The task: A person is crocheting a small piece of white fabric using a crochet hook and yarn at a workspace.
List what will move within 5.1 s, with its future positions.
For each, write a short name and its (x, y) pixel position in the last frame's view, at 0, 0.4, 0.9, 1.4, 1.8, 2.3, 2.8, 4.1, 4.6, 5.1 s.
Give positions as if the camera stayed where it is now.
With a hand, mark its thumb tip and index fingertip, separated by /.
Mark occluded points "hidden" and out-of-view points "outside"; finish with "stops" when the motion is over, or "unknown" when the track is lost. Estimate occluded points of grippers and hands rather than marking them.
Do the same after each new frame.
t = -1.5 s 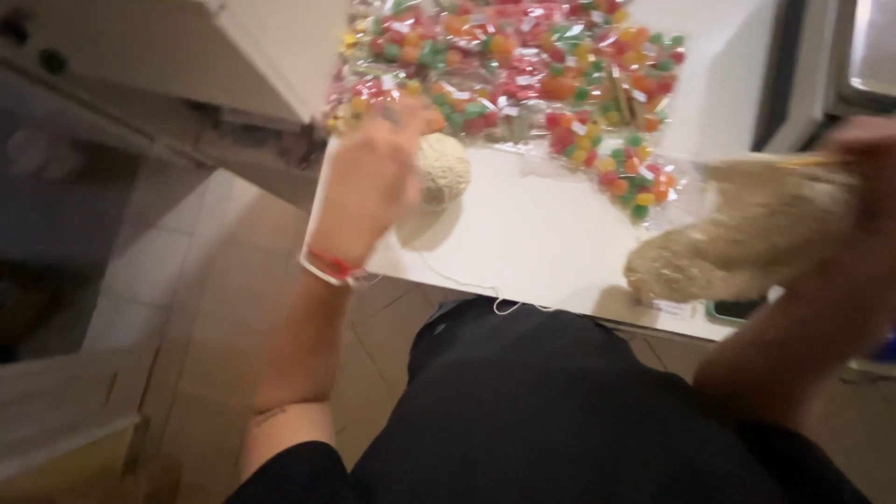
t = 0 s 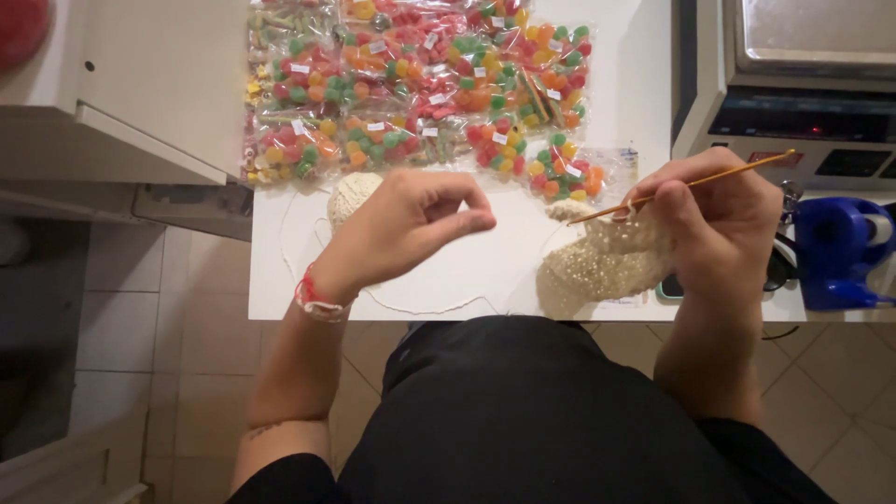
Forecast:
orange-gold crochet hook: (683, 186) (679, 194) (651, 194) (643, 190) (676, 200) (734, 220) (726, 258) (658, 257) (739, 226) (705, 221)
cream crocheted fabric piece: (616, 255) (613, 260) (608, 265) (609, 264) (616, 265) (619, 266) (622, 265) (616, 274) (624, 290) (617, 282)
left hand: (495, 219)/(489, 228) (600, 233)/(601, 219) (554, 197)/(556, 197) (604, 265)/(605, 250) (590, 250)/(563, 270) (590, 234)/(613, 228) (586, 246)/(602, 227) (608, 263)/(629, 225) (612, 266)/(621, 270) (606, 256)/(611, 246)
right hand: (668, 184)/(657, 185) (661, 189)/(651, 188) (642, 185)/(637, 195) (639, 179)/(634, 191) (692, 184)/(677, 200) (743, 211)/(746, 209) (702, 239)/(717, 250) (660, 266)/(679, 264) (771, 216)/(744, 216) (728, 211)/(714, 225)

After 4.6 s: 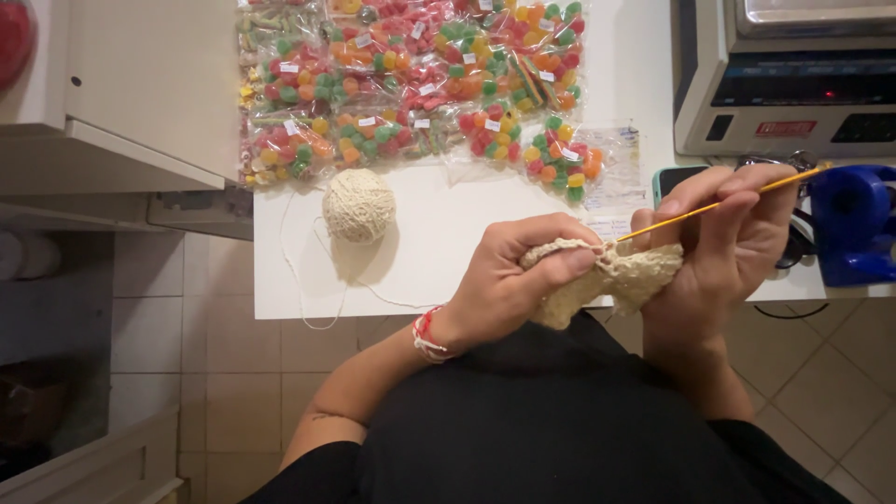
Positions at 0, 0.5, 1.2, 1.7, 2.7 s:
orange-gold crochet hook: (717, 204) (683, 201) (606, 289) (711, 218) (655, 202)
cream crocheted fabric piece: (602, 277) (594, 269) (563, 260) (602, 268) (560, 265)
left hand: (588, 253)/(600, 257) (580, 243)/(588, 233) (565, 227)/(570, 220) (569, 234)/(578, 233) (572, 236)/(580, 227)
right hand: (748, 192)/(723, 194) (705, 190)/(694, 204) (586, 277)/(585, 270) (731, 211)/(720, 215) (658, 197)/(660, 207)

